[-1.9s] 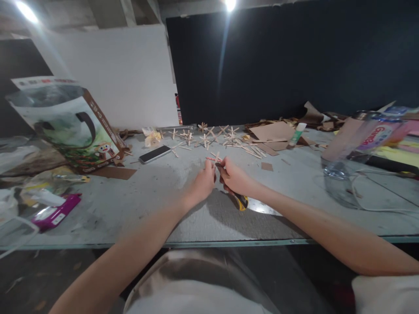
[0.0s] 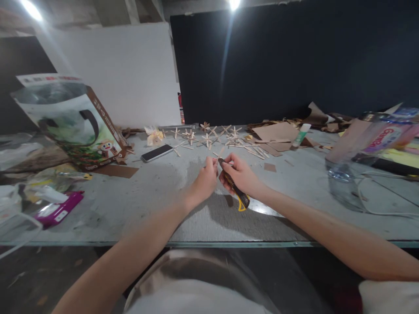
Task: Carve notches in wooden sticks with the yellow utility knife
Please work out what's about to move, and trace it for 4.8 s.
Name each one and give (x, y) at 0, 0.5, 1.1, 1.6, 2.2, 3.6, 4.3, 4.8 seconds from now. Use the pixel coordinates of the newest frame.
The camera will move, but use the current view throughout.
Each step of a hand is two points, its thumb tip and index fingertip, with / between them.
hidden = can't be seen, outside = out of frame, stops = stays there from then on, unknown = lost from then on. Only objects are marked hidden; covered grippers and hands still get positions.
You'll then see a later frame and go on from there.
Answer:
yellow and black utility knife: (234, 187) (232, 187) (237, 184) (236, 188) (237, 187) (240, 174) (242, 166) (239, 163)
left hand: (217, 165)/(218, 167) (218, 164)/(217, 167) (217, 167)/(220, 170) (220, 164)/(219, 171) (221, 163)/(220, 170) (221, 158)/(218, 164) (227, 166)/(226, 175) (217, 160)/(217, 170)
right hand: (218, 163)/(226, 165) (217, 162)/(227, 164) (221, 162)/(228, 163) (219, 161)/(227, 164) (220, 161)/(227, 163) (229, 152)/(232, 156) (227, 150)/(234, 157) (226, 160)/(226, 164)

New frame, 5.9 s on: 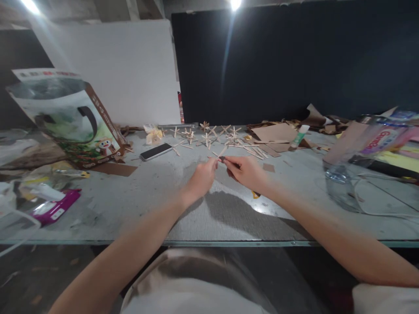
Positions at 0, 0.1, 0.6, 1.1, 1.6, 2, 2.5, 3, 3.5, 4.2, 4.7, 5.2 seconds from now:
yellow and black utility knife: (240, 176) (239, 177) (240, 182) (238, 184) (238, 185) (239, 185) (237, 177) (233, 167) stops
flat wooden stick: (221, 155) (220, 155) (221, 155) (220, 155) (220, 156) (220, 155) (219, 154) (218, 154) (220, 155) (220, 157) (222, 160) (210, 162)
left hand: (214, 165)/(218, 170) (214, 166)/(217, 170) (214, 165)/(219, 169) (215, 166)/(220, 169) (214, 167)/(220, 168) (217, 165)/(218, 171) (218, 157)/(218, 170) (216, 160)/(218, 169) (216, 161)/(220, 168) (216, 163)/(222, 168) (215, 167)/(220, 174) (210, 165)/(214, 172)
right hand: (222, 161)/(230, 175) (221, 161)/(229, 176) (220, 162)/(223, 172) (219, 162)/(222, 169) (219, 161)/(222, 168) (219, 163)/(223, 171) (223, 155)/(225, 167) (227, 163)/(220, 160) (227, 165)/(225, 168) (226, 165)/(224, 168) (228, 168)/(227, 171) (230, 166)/(228, 168)

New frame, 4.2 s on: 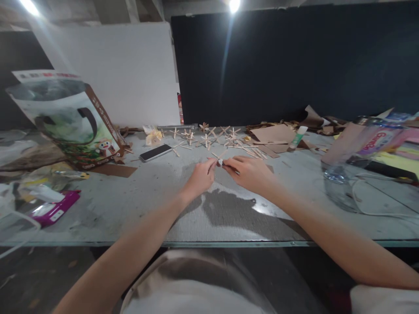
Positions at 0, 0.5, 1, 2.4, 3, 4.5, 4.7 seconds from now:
yellow and black utility knife: (232, 169) (232, 171) (234, 170) (240, 174) (240, 174) (235, 168) (234, 170)
flat wooden stick: (219, 158) (222, 161) (210, 163) (213, 158) (213, 157) (217, 158) (217, 158)
left hand: (216, 163)/(221, 169) (215, 168)/(219, 175) (209, 166)/(214, 173) (220, 154)/(216, 164) (222, 156)/(215, 163) (218, 158)/(218, 165) (218, 159)/(219, 163)

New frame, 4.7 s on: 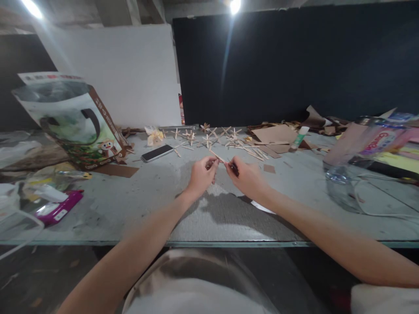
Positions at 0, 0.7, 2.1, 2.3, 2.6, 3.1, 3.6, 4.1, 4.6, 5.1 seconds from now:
yellow and black utility knife: (236, 170) (231, 174) (229, 175) (229, 177) (246, 169) (244, 174) (243, 177) (235, 168) stops
flat wooden stick: (218, 158) (218, 158) (219, 159) (219, 159) (221, 156) (217, 156) (210, 154) (217, 156) (220, 158) (220, 160)
left hand: (219, 159)/(220, 163) (220, 159)/(221, 164) (216, 165)/(217, 167) (209, 162)/(209, 162) (206, 161)/(207, 164) (226, 162)/(226, 163) (218, 154)/(214, 162) (216, 157)/(218, 162) (216, 161)/(220, 165) (217, 162)/(222, 164)
right hand: (226, 165)/(229, 170) (229, 169)/(229, 173) (227, 173)/(227, 176) (223, 174)/(225, 177) (227, 158)/(234, 165) (223, 158)/(231, 166) (226, 159)/(232, 161) (227, 165)/(225, 166) (224, 169)/(221, 167) (227, 168)/(226, 169)

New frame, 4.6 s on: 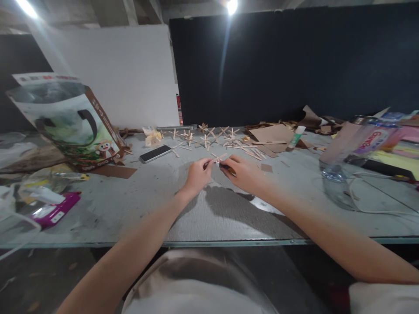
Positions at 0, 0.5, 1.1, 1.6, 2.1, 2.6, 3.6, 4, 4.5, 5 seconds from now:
yellow and black utility knife: (230, 169) (230, 168) (230, 168) (230, 169) (230, 169) (232, 167) (231, 166) (240, 170) (227, 165) (226, 167)
flat wooden stick: (218, 158) (218, 160) (218, 160) (218, 161) (218, 160) (213, 161) (206, 156) stops
left hand: (214, 161)/(218, 165) (215, 162)/(220, 164) (216, 163)/(220, 165) (216, 164)/(223, 166) (215, 164)/(221, 164) (212, 164)/(218, 166) (210, 154)/(211, 163) (208, 158)/(209, 164) stops
right hand: (222, 169)/(219, 167) (224, 168)/(224, 169) (224, 168)/(224, 170) (224, 169)/(224, 171) (225, 169)/(224, 171) (224, 166)/(227, 167) (223, 167)/(224, 168) (234, 151)/(229, 161) (221, 165)/(223, 161) (221, 168)/(215, 163)

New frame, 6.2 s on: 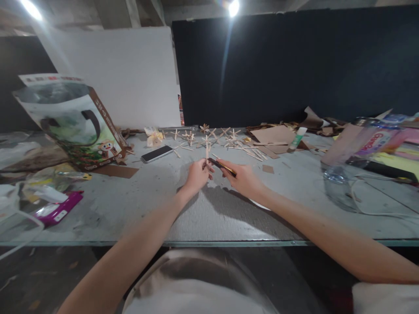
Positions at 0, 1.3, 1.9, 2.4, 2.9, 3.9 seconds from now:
left hand: (210, 164)/(212, 169) (213, 160)/(212, 164) (211, 163)/(210, 166) (213, 159)/(208, 158) stops

